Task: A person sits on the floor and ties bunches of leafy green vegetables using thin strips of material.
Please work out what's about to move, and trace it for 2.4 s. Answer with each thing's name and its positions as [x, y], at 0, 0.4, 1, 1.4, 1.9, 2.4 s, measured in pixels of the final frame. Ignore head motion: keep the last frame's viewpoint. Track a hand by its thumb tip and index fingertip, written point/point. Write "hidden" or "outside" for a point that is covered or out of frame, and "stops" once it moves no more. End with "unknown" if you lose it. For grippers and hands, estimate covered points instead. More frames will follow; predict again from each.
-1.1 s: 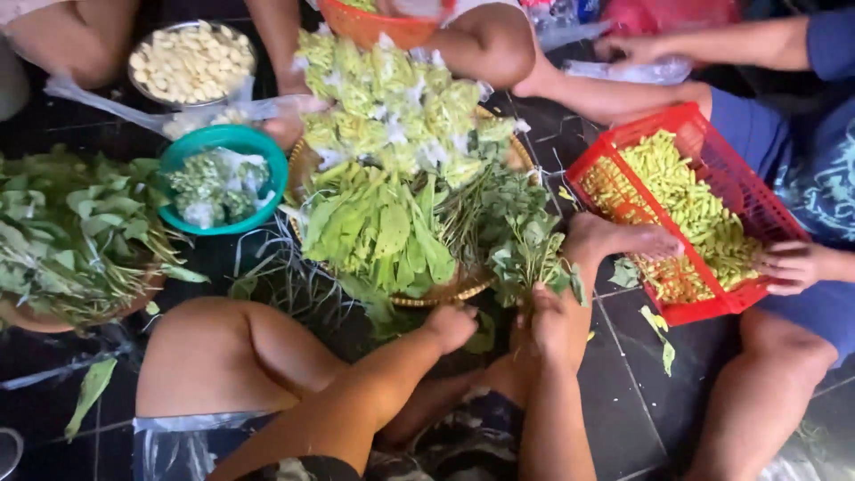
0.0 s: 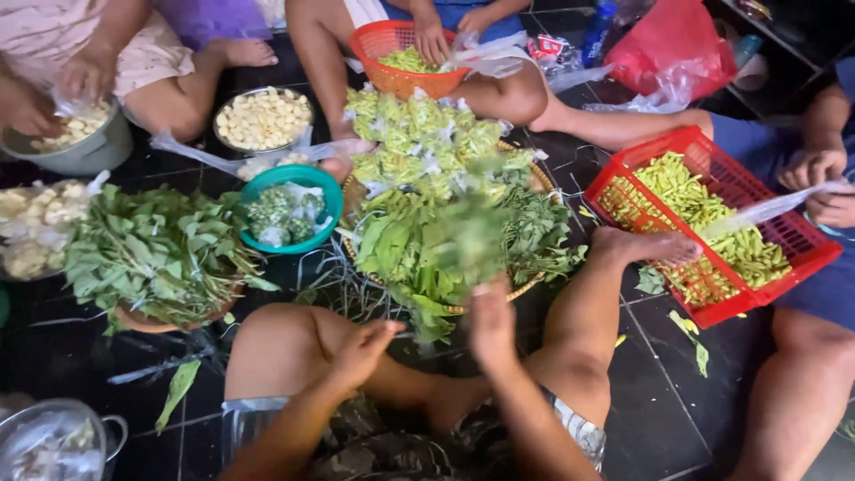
bunch of leafy greens: [474, 240] [375, 314] [383, 310] [313, 256] [257, 329] [266, 328]
thin pale tying strip: hidden hidden [306, 364] [299, 343] [244, 377] [298, 360]
left hand: [390, 327]/[402, 329] [386, 337]/[384, 338] [265, 386]/[259, 382] [254, 382]/[245, 382] [261, 366]/[257, 367] [282, 359]/[278, 359]
right hand: [483, 295]/[476, 299] [399, 368]/[415, 328] [415, 315]/[402, 320] [329, 284]/[331, 300] [272, 392]/[296, 387] [313, 369]/[314, 359]

